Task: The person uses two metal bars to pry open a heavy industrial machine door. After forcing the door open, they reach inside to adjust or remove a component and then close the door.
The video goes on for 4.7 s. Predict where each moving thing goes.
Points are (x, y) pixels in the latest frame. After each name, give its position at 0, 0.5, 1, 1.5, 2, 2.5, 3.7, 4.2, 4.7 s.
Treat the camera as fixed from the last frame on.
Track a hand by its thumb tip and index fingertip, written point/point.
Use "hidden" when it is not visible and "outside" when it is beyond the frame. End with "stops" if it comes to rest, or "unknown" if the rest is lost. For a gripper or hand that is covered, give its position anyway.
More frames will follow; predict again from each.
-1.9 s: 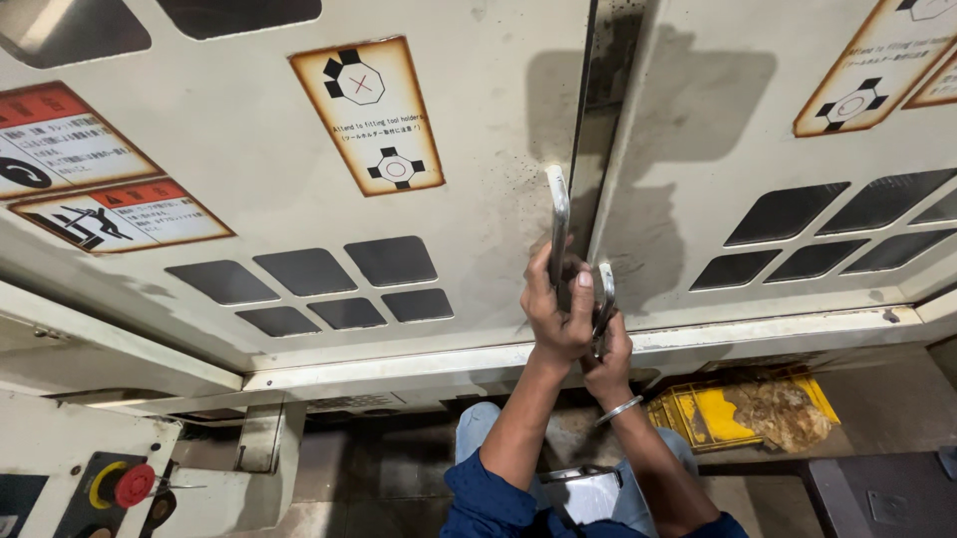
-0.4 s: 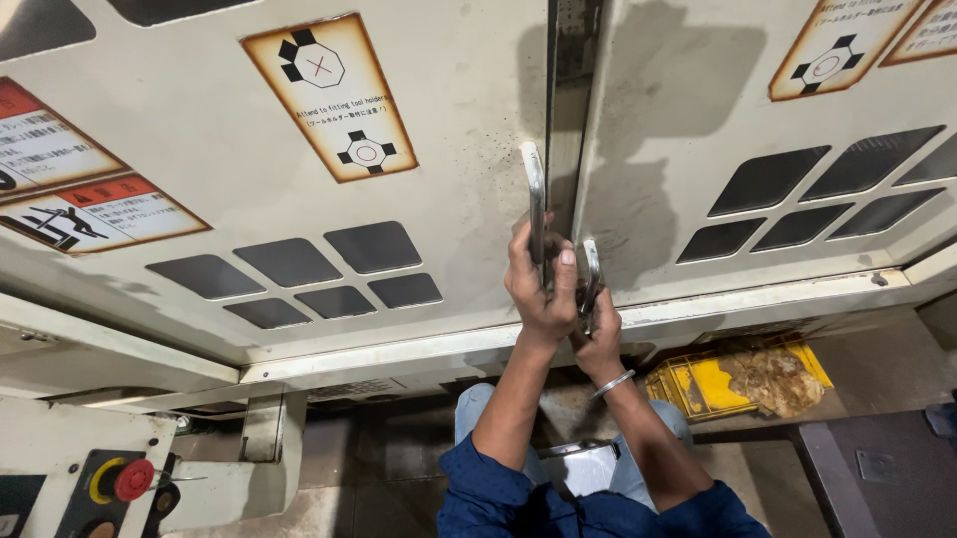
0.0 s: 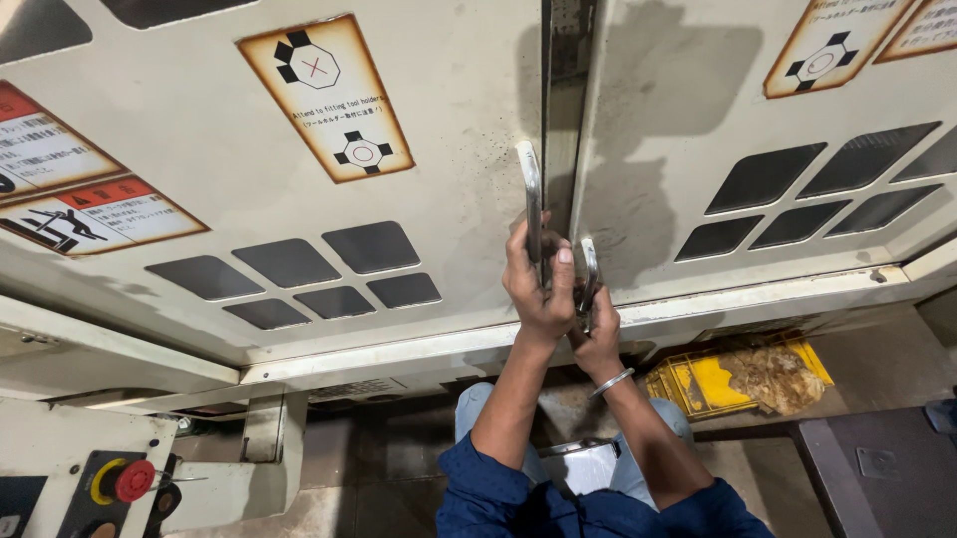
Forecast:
left hand: (560, 249)/(538, 216) (560, 248)/(538, 214) (559, 249)/(537, 215) (560, 249)/(538, 215) (560, 249)/(537, 215) (563, 250)/(539, 216) outside outside outside
right hand: (562, 309)/(575, 284) (560, 309)/(575, 282) (560, 309)/(576, 284) (560, 309)/(576, 283) (561, 310)/(577, 283) (562, 312)/(576, 285) outside outside outside

